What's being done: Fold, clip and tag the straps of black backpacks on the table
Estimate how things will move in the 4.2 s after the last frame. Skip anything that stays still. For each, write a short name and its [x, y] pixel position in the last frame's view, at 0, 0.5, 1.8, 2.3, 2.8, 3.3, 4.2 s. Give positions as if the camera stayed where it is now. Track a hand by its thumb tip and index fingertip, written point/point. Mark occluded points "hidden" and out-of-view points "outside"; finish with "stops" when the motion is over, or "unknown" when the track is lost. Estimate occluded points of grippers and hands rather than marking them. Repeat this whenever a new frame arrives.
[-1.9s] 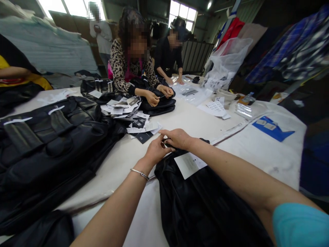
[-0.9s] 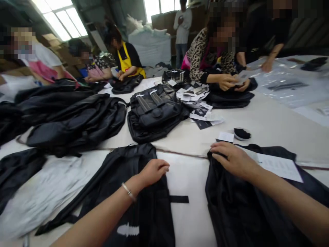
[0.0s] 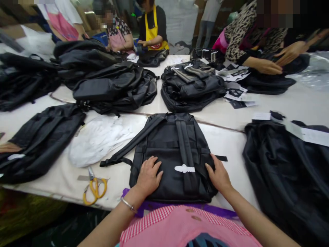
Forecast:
black backpack: [171, 158] [171, 159] [177, 207] [173, 196] [175, 196] [174, 194] [173, 187]
left hand: [161, 173]/[162, 164] [116, 170]/[119, 156] [131, 228]/[132, 209] [131, 196]/[139, 179] [160, 193]/[159, 185] [151, 196]/[146, 202] [136, 197]/[135, 199]
right hand: [207, 164]/[210, 154] [206, 166]/[210, 163] [138, 222]/[130, 210] [181, 153]/[166, 157] [184, 140]/[172, 143] [172, 136]/[167, 142] [159, 138]/[156, 143]

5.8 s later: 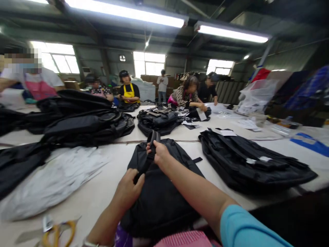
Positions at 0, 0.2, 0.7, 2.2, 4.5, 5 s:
black backpack: [160, 189] [160, 191] [161, 191] [159, 191] [164, 167] [164, 166]
left hand: [142, 175]/[139, 181] [137, 172]/[138, 165] [141, 167]/[139, 165] [124, 160]/[127, 158] unknown

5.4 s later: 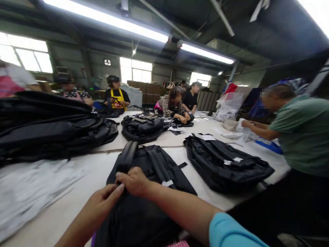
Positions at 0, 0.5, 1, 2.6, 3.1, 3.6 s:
black backpack: [147, 196] [144, 203] [141, 205] [147, 197] [145, 179] [145, 197]
left hand: [125, 186]/[125, 193] [112, 164]/[118, 180] [114, 166]/[112, 178] [110, 207]/[111, 216] unknown
right hand: [117, 175]/[115, 185] [117, 167]/[118, 181] [111, 167]/[114, 176] [120, 169]/[112, 176] [123, 172]/[124, 177] [122, 179]/[119, 178]

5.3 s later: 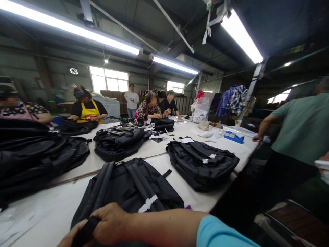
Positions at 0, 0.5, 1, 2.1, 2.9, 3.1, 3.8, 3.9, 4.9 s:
black backpack: [131, 202] [126, 204] [124, 223] [125, 231] [120, 241] [120, 239] [120, 238] [121, 237] [125, 228]
right hand: [87, 234]/[92, 236] [88, 225]/[98, 218] [89, 226]/[96, 221] [91, 238]/outside [108, 181]/[113, 187] [108, 179]/[113, 185] [117, 173]/[121, 178] [120, 178]/[117, 185] outside

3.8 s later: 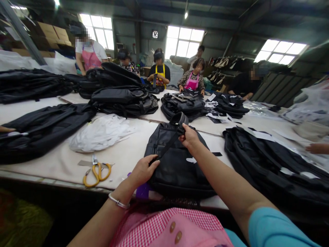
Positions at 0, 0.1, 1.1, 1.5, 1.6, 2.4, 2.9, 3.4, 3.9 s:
left hand: [159, 161]/[159, 156] [156, 161]/[158, 157] [155, 163]/[154, 154] [158, 165]/[160, 159] [158, 166]/[161, 160] [158, 141]/[157, 147] [165, 145]/[165, 151] [166, 152]/[166, 149] [169, 159]/[168, 157]
right hand: [183, 124]/[184, 129] [183, 129]/[181, 132] [156, 167]/[154, 162] [168, 157]/[171, 156] [171, 155]/[173, 154] [176, 139]/[174, 151] [176, 118]/[174, 120] [179, 120]/[177, 122] [186, 119]/[184, 123]

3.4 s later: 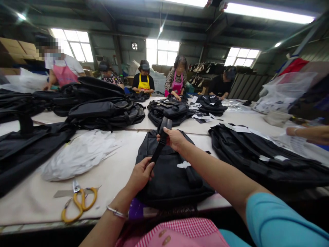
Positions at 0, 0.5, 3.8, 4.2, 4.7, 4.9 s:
black backpack: [172, 169] [169, 170] [165, 140] stops
black and white hang tag set: hidden hidden [197, 113] [200, 127] [195, 137] [210, 132]
left hand: [155, 163]/[155, 160] [159, 169]/[159, 167] unknown
right hand: [164, 128]/[162, 131] [171, 126]/[169, 130] [195, 115]/[202, 113] [199, 119]/[200, 120] [194, 125]/[198, 125] [198, 117]/[203, 118]

